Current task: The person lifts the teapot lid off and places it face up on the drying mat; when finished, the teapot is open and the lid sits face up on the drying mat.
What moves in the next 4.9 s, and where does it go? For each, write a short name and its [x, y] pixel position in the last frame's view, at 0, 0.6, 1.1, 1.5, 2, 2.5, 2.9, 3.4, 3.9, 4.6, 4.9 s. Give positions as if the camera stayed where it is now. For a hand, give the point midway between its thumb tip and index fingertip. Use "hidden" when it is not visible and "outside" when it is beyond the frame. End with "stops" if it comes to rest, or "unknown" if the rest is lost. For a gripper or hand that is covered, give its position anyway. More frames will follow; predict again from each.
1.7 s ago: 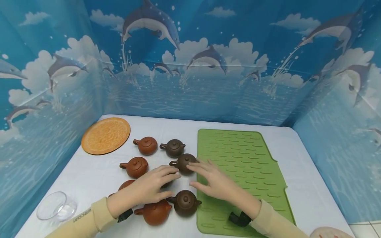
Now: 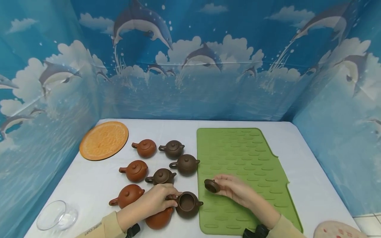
dark brown teapot lid: [211, 186] [220, 192] [219, 195] stops
dark brown teapot lid: [187, 160] [187, 160] [187, 160] [187, 160] [187, 160] [187, 160] [187, 160] [186, 160] [194, 156] [217, 165] [218, 165]
left hand: [186, 199] [186, 200] [186, 199] [186, 199] [185, 180] [181, 155] [183, 160] stops
right hand: [218, 182] [223, 185] [222, 189] [222, 186] [218, 171] [193, 153] [188, 159] [190, 160] [201, 153] [224, 159] [224, 159]

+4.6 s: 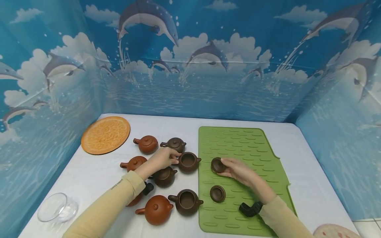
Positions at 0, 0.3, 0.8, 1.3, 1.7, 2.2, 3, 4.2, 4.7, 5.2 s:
small dark brown teapot lid: [175, 142] [175, 142] [175, 142] [175, 142] [175, 142] [175, 142] [175, 142] [215, 141] [217, 149] [215, 151]
left hand: [186, 159] [186, 158] [186, 158] [185, 159] [179, 148] [173, 141] stops
right hand: [226, 159] [226, 159] [223, 163] [223, 163] [218, 152] [184, 137] [179, 143] [222, 139] [223, 145] [220, 147]

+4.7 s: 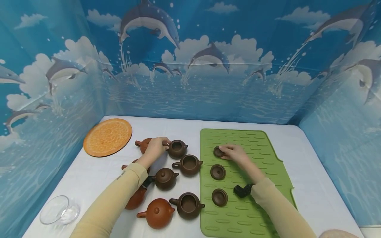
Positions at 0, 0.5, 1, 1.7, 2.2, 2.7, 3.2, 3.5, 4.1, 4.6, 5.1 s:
dark brown teapot lid: [164, 175] [164, 175] [164, 175] [164, 175] [164, 175] [164, 175] [166, 171] [183, 159] [230, 152] [237, 153] [237, 154]
left hand: [176, 145] [176, 145] [171, 144] [163, 170] [163, 176] stops
right hand: [225, 147] [223, 150] [223, 144] [177, 159] [168, 176] [169, 176] [173, 170] [190, 159] [237, 149] [244, 147] [242, 149]

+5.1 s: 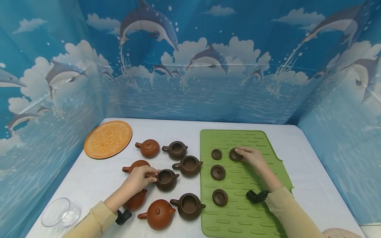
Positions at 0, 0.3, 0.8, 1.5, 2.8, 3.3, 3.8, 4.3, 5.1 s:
red clay teapot lid: [158, 211] [158, 211] [158, 211] [158, 211] [159, 211] [162, 203] [212, 171] [242, 166] [241, 175]
left hand: [164, 176] [164, 176] [165, 175] [161, 205] [158, 211] stops
right hand: [242, 148] [240, 150] [240, 150] [216, 159] [162, 212] [169, 199] [219, 168] [248, 161] [247, 168]

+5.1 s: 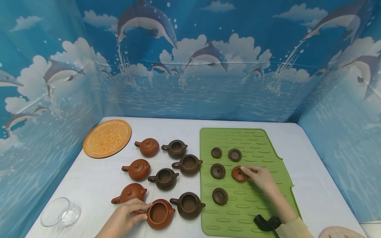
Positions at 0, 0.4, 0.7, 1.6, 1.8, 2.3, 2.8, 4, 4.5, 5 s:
red clay teapot lid: [130, 192] [130, 192] [130, 192] [130, 192] [130, 192] [130, 192] [130, 192] [131, 194] [138, 190] [204, 178]
left hand: [157, 211] [157, 211] [157, 211] [157, 211] [156, 209] [135, 196] [130, 195] stops
right hand: [247, 168] [246, 167] [246, 167] [245, 169] [244, 167] [230, 154] [166, 165] [135, 195] [147, 186] [211, 174]

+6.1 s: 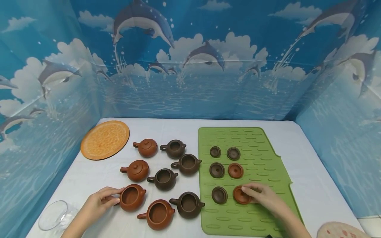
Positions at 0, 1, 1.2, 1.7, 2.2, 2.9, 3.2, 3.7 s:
left hand: [128, 196] [128, 194] [127, 185] [126, 163] [133, 165] [135, 168] stops
right hand: [246, 189] [241, 186] [237, 176] [180, 154] [143, 162] [141, 169] [141, 169] [146, 160]

